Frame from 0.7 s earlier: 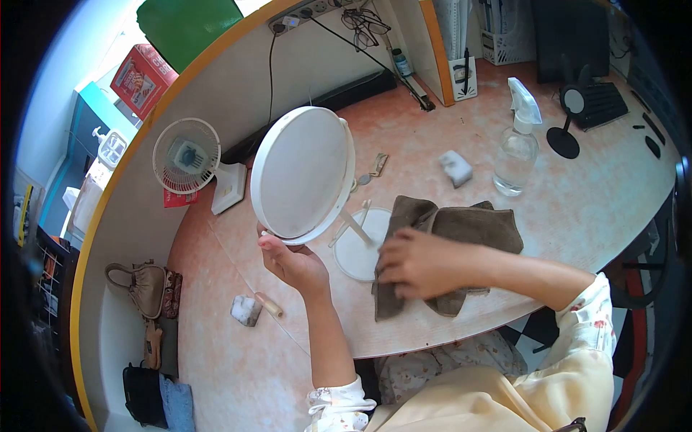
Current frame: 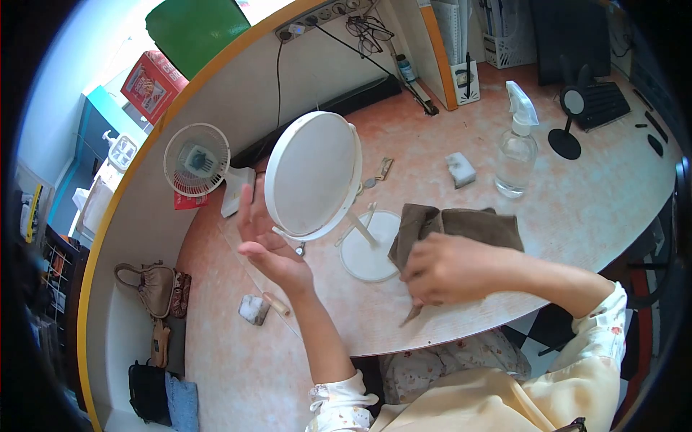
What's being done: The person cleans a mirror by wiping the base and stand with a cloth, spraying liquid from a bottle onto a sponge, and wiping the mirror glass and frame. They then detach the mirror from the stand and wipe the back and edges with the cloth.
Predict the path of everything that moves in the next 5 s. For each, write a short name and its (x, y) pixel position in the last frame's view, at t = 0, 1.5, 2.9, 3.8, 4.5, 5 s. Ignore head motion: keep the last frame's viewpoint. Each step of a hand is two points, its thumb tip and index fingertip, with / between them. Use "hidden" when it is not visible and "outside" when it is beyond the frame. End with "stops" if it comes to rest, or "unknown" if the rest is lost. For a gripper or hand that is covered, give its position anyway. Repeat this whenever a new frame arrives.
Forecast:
brown cloth: (452, 238) (396, 207) (415, 233) (418, 247) (418, 235) (419, 231)
left hand: (235, 249)/(251, 187) (271, 168)/(276, 131) (277, 173)/(270, 137) (262, 175)/(275, 135) (262, 179)/(269, 138) (265, 179)/(269, 140)
right hand: (419, 297)/(417, 288) (289, 201)/(285, 150) (322, 189)/(344, 149) (369, 236)/(351, 218) (339, 249)/(338, 242) (318, 237)/(312, 226)

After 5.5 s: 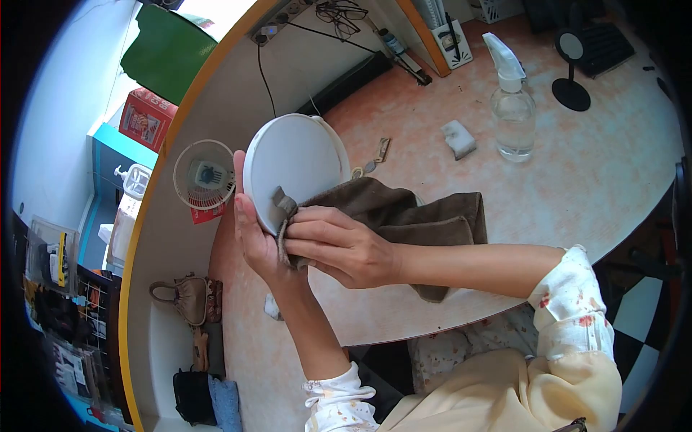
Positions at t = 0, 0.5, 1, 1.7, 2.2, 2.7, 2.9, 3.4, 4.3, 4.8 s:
round white mirror on stand: (294, 174) (297, 179) (299, 180) (294, 176) (304, 163) stops
brown cloth: (398, 225) (409, 231) (416, 238) (415, 239) (400, 244) (409, 254) (410, 255) (402, 261) (413, 248) (414, 251)
left hand: (227, 196)/(243, 153) (238, 195)/(244, 154) (242, 196)/(247, 155) (233, 201)/(235, 159) (236, 190)/(219, 146) (262, 195)/(278, 184) (264, 188)/(277, 180) (261, 189)/(281, 178) (276, 210)/(301, 191) (284, 209)/(252, 184)
right hand: (310, 265)/(291, 248) (338, 154)/(326, 122) (365, 172)/(349, 166) (323, 247)/(301, 245) (349, 176)/(334, 163) (334, 246)/(316, 235) (334, 244)/(310, 233) (313, 236)/(290, 226) (367, 198)/(366, 185) (370, 194)/(362, 174)

